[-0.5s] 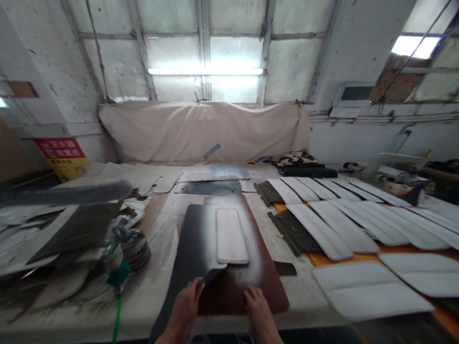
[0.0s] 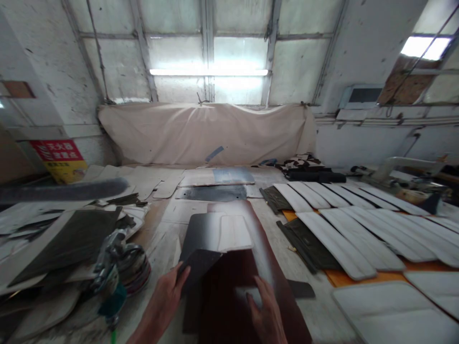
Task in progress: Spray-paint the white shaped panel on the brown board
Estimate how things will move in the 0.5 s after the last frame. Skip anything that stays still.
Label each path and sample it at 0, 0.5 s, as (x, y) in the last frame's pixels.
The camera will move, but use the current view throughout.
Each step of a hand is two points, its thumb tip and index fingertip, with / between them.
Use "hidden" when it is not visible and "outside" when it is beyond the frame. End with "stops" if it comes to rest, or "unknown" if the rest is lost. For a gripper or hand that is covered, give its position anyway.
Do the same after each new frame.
dark gray sheet: (202, 247) (199, 232)
white rounded panel: (235, 233) (230, 221)
left hand: (188, 266)/(191, 264) (185, 230)/(185, 229)
right hand: (252, 295)/(251, 279) (217, 234)/(227, 222)

